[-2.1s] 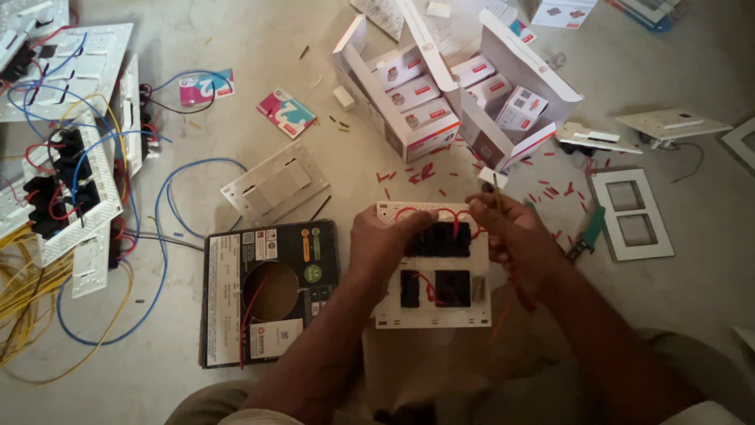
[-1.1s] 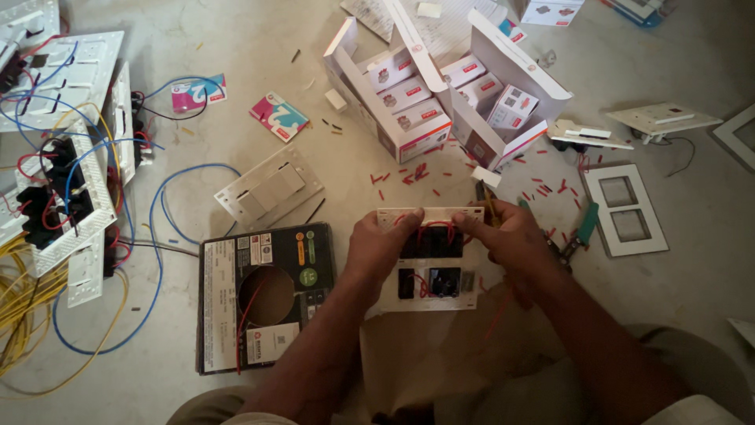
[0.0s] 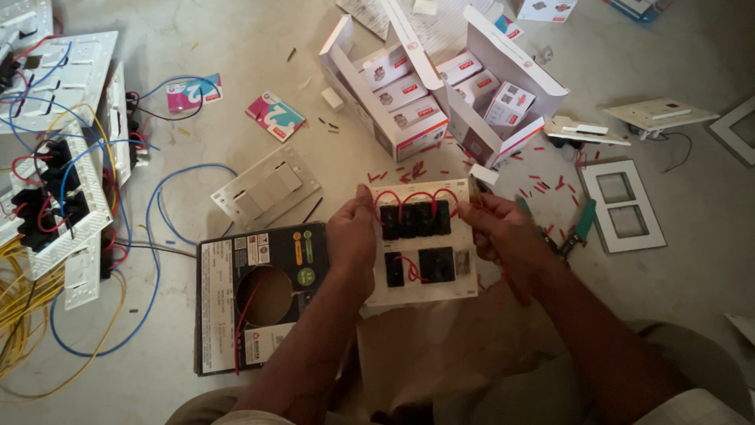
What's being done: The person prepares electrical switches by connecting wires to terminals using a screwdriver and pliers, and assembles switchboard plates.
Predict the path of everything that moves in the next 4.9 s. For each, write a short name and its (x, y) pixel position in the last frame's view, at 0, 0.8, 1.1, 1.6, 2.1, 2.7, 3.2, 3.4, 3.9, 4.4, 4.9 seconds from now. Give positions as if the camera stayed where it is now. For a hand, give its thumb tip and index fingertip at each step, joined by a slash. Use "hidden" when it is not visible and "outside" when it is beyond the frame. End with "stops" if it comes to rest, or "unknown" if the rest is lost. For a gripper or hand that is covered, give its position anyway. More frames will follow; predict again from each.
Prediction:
right hand: (464, 206)/(460, 217) (456, 212)/(456, 221) (456, 213)/(457, 221) (451, 214)/(453, 222) (451, 215)/(453, 222) stops

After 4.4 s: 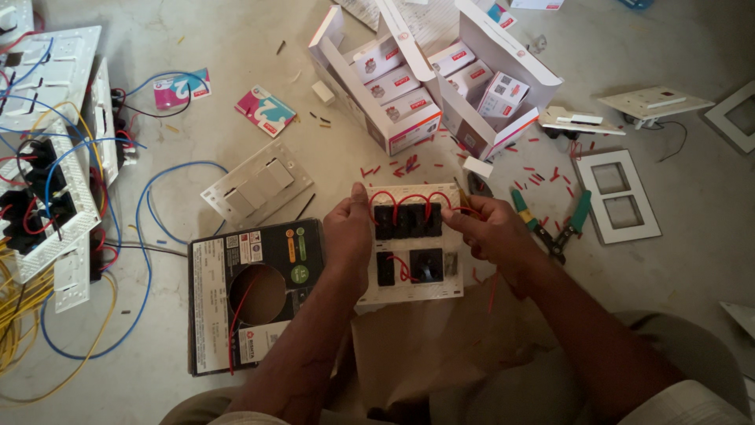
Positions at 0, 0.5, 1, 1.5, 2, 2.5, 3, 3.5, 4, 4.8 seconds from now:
large square switchboard plate with red wire loops: (410, 242) (409, 242) (407, 239) (395, 221) (399, 209) (421, 186) (405, 187) (419, 195) stops
yellow tester screwdriver: (464, 198) (462, 199) hidden hidden hidden hidden hidden (485, 184) (474, 182) (476, 185)
left hand: (356, 187)/(380, 207) (356, 188)/(379, 206) (347, 184)/(368, 211) (324, 184)/(350, 200) (348, 182)/(357, 179) (411, 194)/(397, 183) (349, 171)/(380, 165) (412, 204)/(402, 176) (400, 196)/(395, 177) (405, 199)/(399, 177)
right hand: (443, 211)/(443, 219) (443, 213)/(442, 218) (449, 200)/(441, 215) (440, 206)/(436, 214) (478, 178)/(443, 211) (442, 217)/(442, 195) (459, 190)/(467, 184) (457, 199)/(447, 186) (445, 221)/(439, 183) (445, 205)/(439, 191)

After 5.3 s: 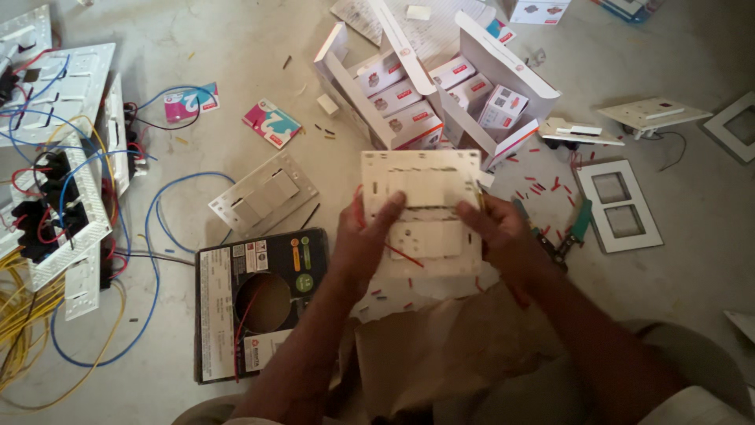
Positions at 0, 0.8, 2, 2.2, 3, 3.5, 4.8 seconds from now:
large square switchboard plate with red wire loops: (422, 213) (431, 216) (434, 236) (434, 238) (380, 208) (347, 195) (297, 158)
small rectangular switch plate: (263, 197) (263, 197) (263, 197) (263, 197) (263, 197) (263, 197) (430, 196)
yellow tester screwdriver: (483, 202) (485, 205) (488, 205) (486, 211) (471, 224) (462, 231) (487, 199)
left hand: (398, 196)/(399, 187) (423, 213)/(418, 199) (443, 223)/(415, 192) (442, 226)/(416, 192) (349, 196)/(345, 197) (342, 211)/(321, 198) (422, 187)/(413, 173)
right hand: (463, 208)/(449, 211) (454, 214)/(451, 214) (468, 202)/(470, 238) (461, 208)/(458, 226) (438, 235)/(440, 245) (437, 241)/(444, 254) (465, 208)/(465, 224)

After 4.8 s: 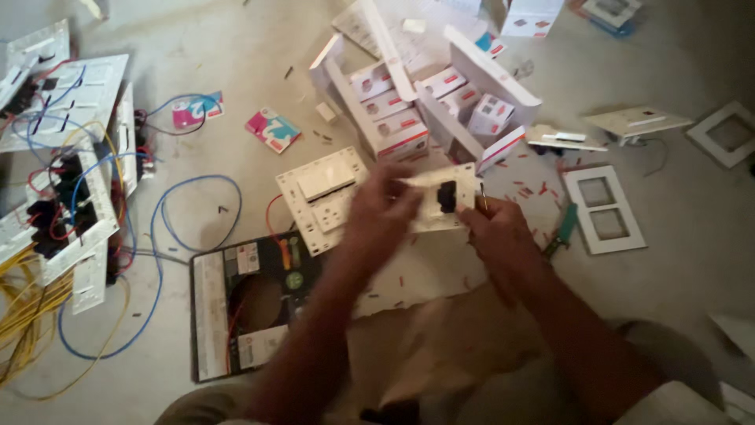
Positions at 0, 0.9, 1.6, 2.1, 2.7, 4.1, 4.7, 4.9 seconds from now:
large square switchboard plate with red wire loops: (327, 198) (327, 198) (327, 198) (327, 198) (298, 166) (297, 184) stops
small rectangular switch plate: (427, 199) (421, 254) (416, 234) (416, 263) (422, 274) stops
yellow tester screwdriver: (485, 204) (476, 231) (466, 219) (465, 237) (461, 236) (454, 251) stops
black wire coil box: (257, 307) (257, 307) (257, 307) (257, 307) (257, 307) (293, 292) (304, 297) (302, 267)
long red wire: (231, 333) (231, 333) (231, 333) hidden hidden (273, 299) (391, 250) (414, 247)
left hand: (420, 192)/(412, 178) (417, 229)/(396, 217) (391, 224)/(342, 197) (277, 212)/(236, 213) (195, 127)/(192, 136) (296, 271)/(287, 270) (368, 205)/(375, 203) (396, 270)/(389, 264)
right hand: (463, 214)/(464, 229) (459, 250)/(462, 246) (463, 229)/(459, 235) (452, 256)/(454, 230) (459, 259)/(454, 221) (459, 267)/(450, 238) (457, 268)/(443, 243) (453, 265)/(444, 243)

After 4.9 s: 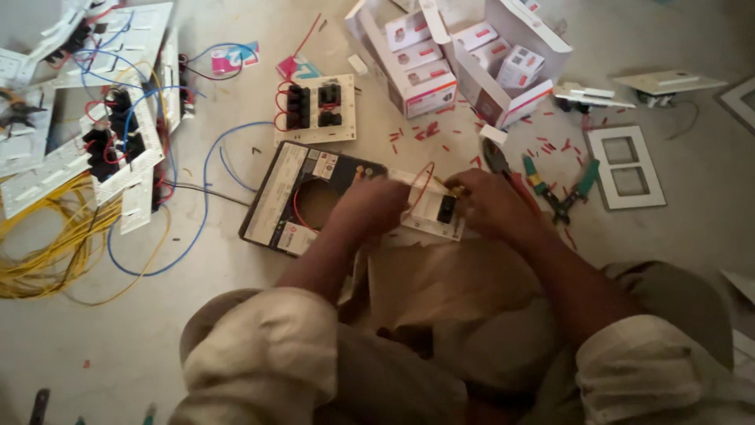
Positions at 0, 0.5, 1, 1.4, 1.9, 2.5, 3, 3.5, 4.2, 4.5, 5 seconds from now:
yellow tester screwdriver: (454, 189) (452, 187) (477, 175) (475, 177) (458, 187) stops
red-handled pliers: (510, 177) (510, 177) (510, 177) (510, 177) (507, 176) (475, 220) (460, 209) (449, 213) (449, 199) (450, 196) (445, 186)
black wire coil box: (313, 203) (238, 214) (244, 212) stops
long red wire: (420, 189) (344, 216) (422, 170) (353, 178) (335, 185) (339, 209) (340, 211) (337, 208) (345, 180) (350, 180) (345, 186)
left hand: (401, 208)/(394, 204) (366, 159)/(359, 169) (398, 143)/(398, 160) (423, 193)/(427, 189) (406, 190)/(414, 179) (430, 179)/(427, 169) (427, 175)/(423, 174) (417, 180)/(419, 189) (420, 173)/(417, 173) (418, 173)/(417, 171) (416, 167)/(413, 169)
right hand: (456, 203)/(448, 184) (456, 201)/(444, 176) (446, 173)/(441, 164) (447, 181)/(448, 173) (503, 186)/(520, 184) (470, 253)/(470, 238) (461, 240)/(455, 234) (452, 232)/(457, 230) (442, 232)/(449, 230) (438, 224)/(441, 226) (448, 203)/(456, 222)

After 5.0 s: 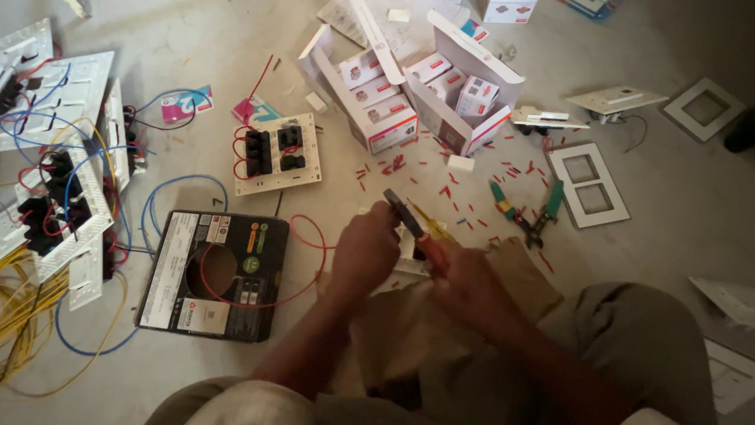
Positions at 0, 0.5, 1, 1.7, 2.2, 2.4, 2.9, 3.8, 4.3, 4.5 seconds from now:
yellow tester screwdriver: (432, 224) (432, 224) (432, 224) (446, 210) (416, 233) (425, 223) (419, 236) (450, 220) (458, 220) (461, 220)
red-handled pliers: (425, 241) (427, 238) (464, 221) (463, 227) stops
long red wire: (322, 254) (322, 261) (303, 250) (316, 249) (319, 250) (322, 244) (325, 235) (331, 239) (330, 243) (334, 245)
left hand: (393, 218)/(390, 220) (408, 220)/(376, 232) (381, 212)/(377, 210) (400, 231)/(400, 233) (404, 231)/(404, 233) (395, 235)/(401, 232) (395, 223)/(398, 222) (399, 226)/(403, 224) (406, 223)/(405, 222) (405, 223)/(408, 221)
right hand: (429, 254)/(440, 271) (426, 249)/(431, 280) (468, 236)/(484, 232) (442, 235)/(450, 221) (414, 236)/(418, 228) (419, 235)/(423, 236) (412, 236)/(416, 223) (429, 226)/(435, 235) (417, 229)/(425, 224) (430, 225)/(429, 238)

